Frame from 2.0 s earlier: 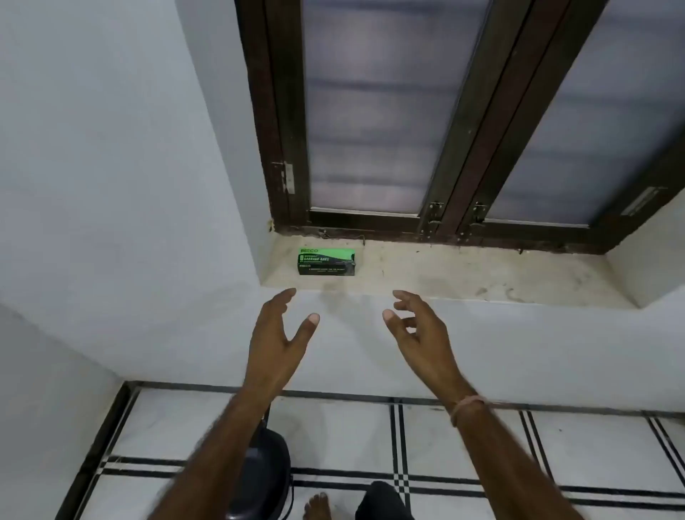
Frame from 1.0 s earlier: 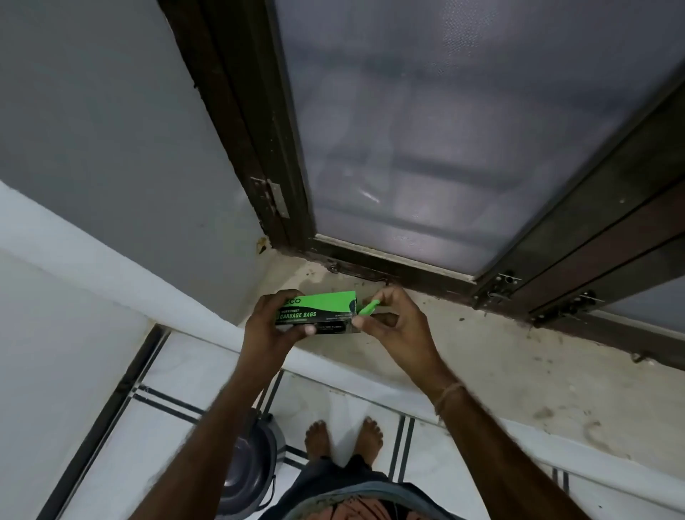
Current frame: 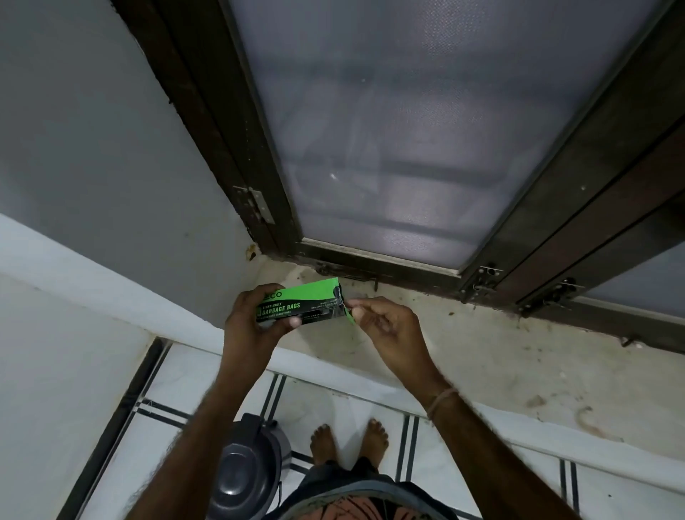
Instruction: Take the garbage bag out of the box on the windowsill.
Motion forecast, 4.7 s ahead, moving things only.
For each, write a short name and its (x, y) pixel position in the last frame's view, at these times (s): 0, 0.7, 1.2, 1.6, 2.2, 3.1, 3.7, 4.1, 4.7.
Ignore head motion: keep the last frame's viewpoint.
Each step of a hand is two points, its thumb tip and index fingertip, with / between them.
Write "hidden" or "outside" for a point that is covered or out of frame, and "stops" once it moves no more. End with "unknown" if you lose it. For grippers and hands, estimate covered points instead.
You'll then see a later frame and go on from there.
green and black garbage bag box: (301, 302) (315, 298) (307, 304) stops
roll of black garbage bags: hidden hidden (380, 312) (363, 308) (324, 364) (231, 454) (221, 478) (226, 470) (226, 466)
single black garbage bag: hidden hidden hidden hidden hidden (293, 430) (271, 472) (295, 442) (288, 445)
left hand: (295, 320)/(280, 290) (303, 317)/(304, 276) (292, 323)/(291, 291) (334, 297)/(325, 290) (330, 325)/(340, 324) (243, 414)/(264, 406) (232, 437)/(261, 426) (235, 431)/(268, 419) (231, 429)/(267, 415)
right hand: (353, 310)/(348, 300) (354, 307)/(343, 294) (402, 318)/(402, 309) (383, 321)/(385, 311) (357, 316)/(351, 331) (311, 388)/(298, 392) (268, 417)/(258, 418) (311, 399)/(296, 401) (306, 403)/(290, 408)

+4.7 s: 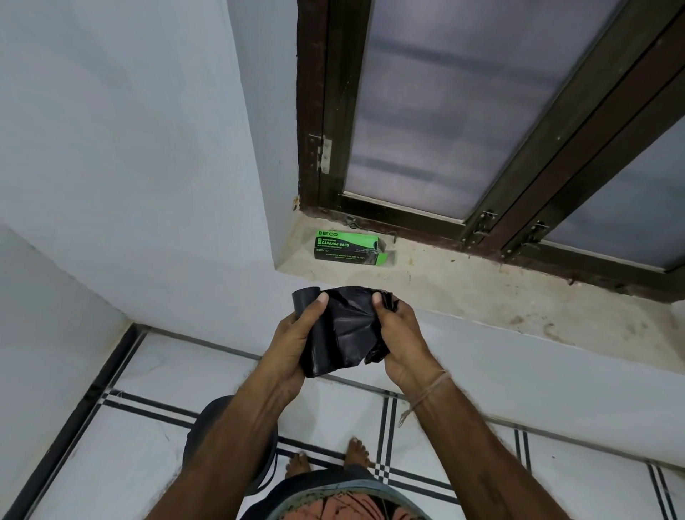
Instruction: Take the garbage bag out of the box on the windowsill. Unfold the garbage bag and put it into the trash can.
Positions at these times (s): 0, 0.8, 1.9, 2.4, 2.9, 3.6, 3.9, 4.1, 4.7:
green and black garbage bag box: (347, 247) (347, 247) (347, 247) (347, 247) (347, 247) (347, 247) (358, 246) (357, 239) (368, 233)
roll of black garbage bags: (314, 332) (317, 336) (321, 339) (314, 332) (324, 321) (400, 263) (420, 247) (418, 248) (415, 236)
single black garbage bag: (355, 325) (358, 333) (367, 338) (372, 337) (383, 371) (423, 316) (436, 293) (441, 290) (446, 273)
left hand: (329, 293)/(338, 303) (327, 295)/(345, 311) (333, 297)/(347, 307) (315, 294)/(330, 311) (301, 288)/(326, 295) (361, 242)/(342, 237) (358, 262)/(350, 234) (362, 256)/(350, 231) (372, 251)/(362, 222)
right hand: (371, 290)/(356, 299) (345, 297)/(336, 309) (350, 306)/(351, 325) (378, 294)/(373, 309) (369, 298)/(352, 322) (415, 268)/(408, 262) (430, 247)/(427, 243) (430, 249)/(428, 240) (424, 236)/(420, 226)

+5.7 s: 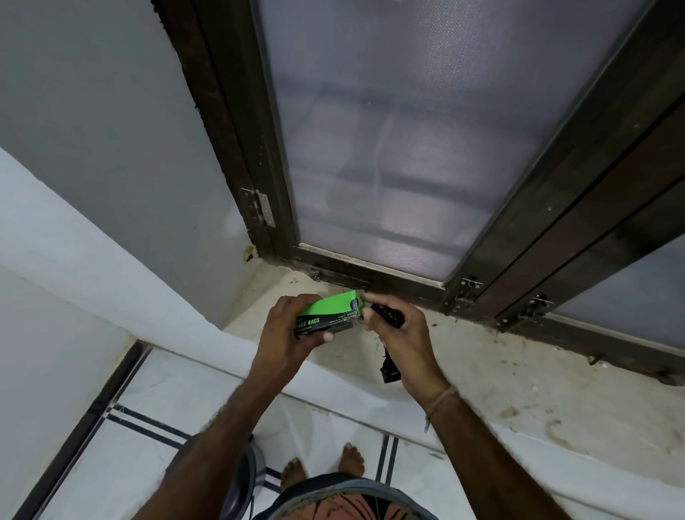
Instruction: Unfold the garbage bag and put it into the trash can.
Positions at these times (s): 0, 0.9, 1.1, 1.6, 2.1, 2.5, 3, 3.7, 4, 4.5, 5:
green and black garbage bag box: (326, 314) (324, 326) (322, 325) (308, 316) (309, 315) (300, 319) stops
single black garbage bag: (390, 359) (403, 356) (392, 358) (377, 362) (366, 359) (296, 390) (169, 507) outside outside outside outside
left hand: (333, 334)/(320, 302) (326, 345)/(320, 310) (324, 345)/(318, 310) (310, 334)/(301, 305) (317, 333)/(301, 316) (304, 380)/(309, 391) (119, 471)/(136, 467) outside outside outside outside
right hand: (366, 310)/(363, 294) (361, 318)/(362, 315) (353, 318)/(360, 309) (342, 326)/(339, 304) (365, 311)/(347, 320) (303, 335)/(272, 353) (175, 467)/(181, 479) outside outside outside outside

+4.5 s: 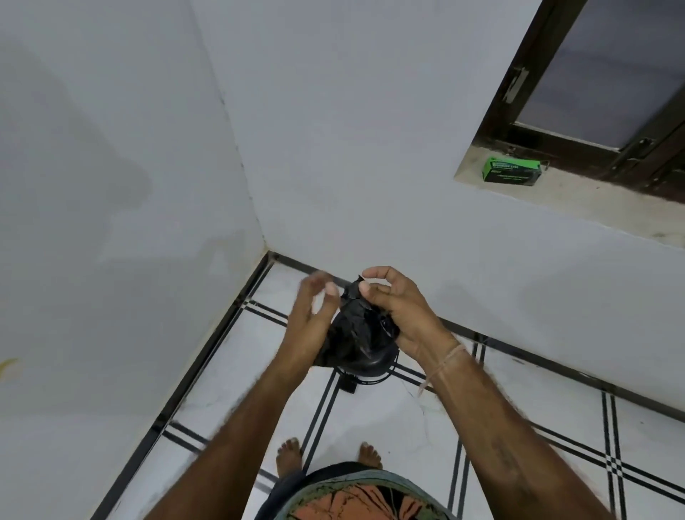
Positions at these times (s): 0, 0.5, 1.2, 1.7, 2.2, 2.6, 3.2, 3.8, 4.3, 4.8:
single black garbage bag: (354, 327) (324, 311) (316, 307) (333, 346) (349, 347) (362, 338) (370, 323) (373, 318) (373, 298) (381, 320)
left hand: (337, 283)/(337, 278) (309, 268)/(319, 277) (305, 282)/(290, 277) (338, 278)/(343, 289) (344, 274)/(360, 286) (362, 283)/(370, 286) (363, 275)/(370, 287) (364, 277)/(377, 286) (331, 279)/(348, 284) (364, 268)/(388, 303)
right hand: (358, 287)/(360, 277) (342, 280)/(345, 278) (327, 282)/(324, 286) (341, 280)/(338, 289) (361, 272)/(353, 286) (363, 274)/(360, 272) (382, 274)/(377, 282) (379, 275)/(372, 280) (416, 276)/(403, 279) (408, 259)/(397, 296)

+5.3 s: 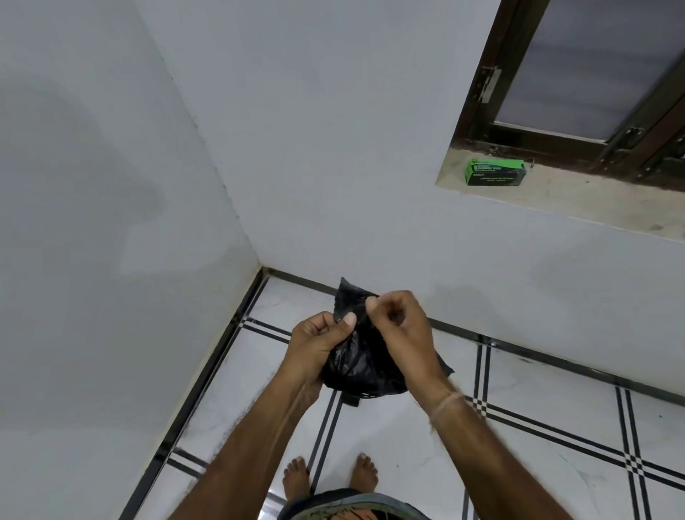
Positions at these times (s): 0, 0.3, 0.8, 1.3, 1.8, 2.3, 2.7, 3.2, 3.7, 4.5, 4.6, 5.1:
single black garbage bag: (361, 352) (360, 349) (363, 347) (362, 346) (365, 347) (361, 365) (356, 337) (326, 355) (329, 357) (330, 271) (325, 310) (315, 321)
left hand: (359, 315)/(350, 332) (355, 323)/(362, 329) (339, 322)/(345, 331) (360, 323)/(362, 323) (358, 335)/(364, 330) (350, 327)/(349, 342) (322, 322)/(347, 328) (276, 312)/(299, 326) (259, 331)/(274, 328) (273, 261)/(290, 255) (283, 309)/(297, 306) (275, 293)/(283, 284)
right hand: (364, 300)/(373, 306) (356, 318)/(361, 330) (371, 311)/(359, 325) (371, 317)/(368, 332) (372, 319)/(374, 336) (355, 331)/(356, 339) (381, 322)/(372, 322) (362, 335)/(359, 332) (410, 328)/(399, 323) (352, 268)/(374, 236) (341, 321)/(353, 305) (347, 292)/(360, 285)

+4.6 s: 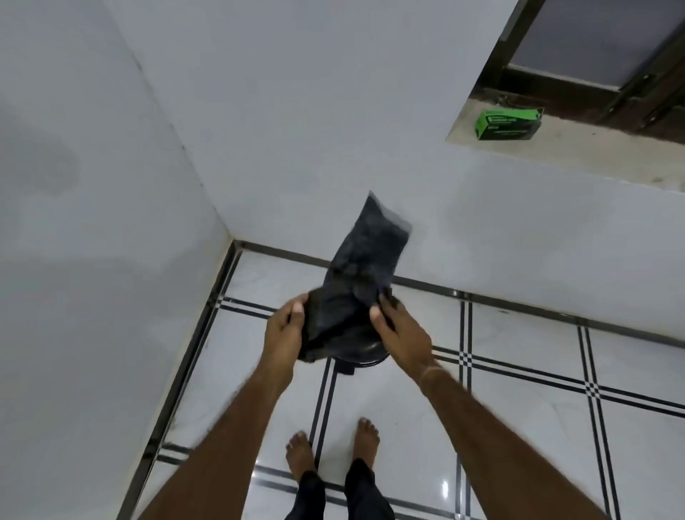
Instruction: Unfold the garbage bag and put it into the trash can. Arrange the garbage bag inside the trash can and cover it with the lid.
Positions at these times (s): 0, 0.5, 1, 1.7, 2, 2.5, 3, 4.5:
single black garbage bag: (350, 295) (339, 308) (345, 283) (354, 283) (345, 315) (357, 320) (353, 325) (361, 327)
left hand: (303, 298)/(317, 292) (288, 280)/(294, 267) (291, 262)/(305, 253) (318, 279)/(318, 265) (314, 315)/(313, 316) (329, 311)/(329, 303) (317, 306)/(322, 305) (338, 316)/(342, 308)
right hand: (371, 305)/(377, 284) (377, 273)/(382, 261) (394, 250)/(400, 238) (386, 266)/(391, 264) (364, 309)/(361, 319) (384, 306)/(377, 311) (387, 315)/(384, 312) (391, 315)/(386, 314)

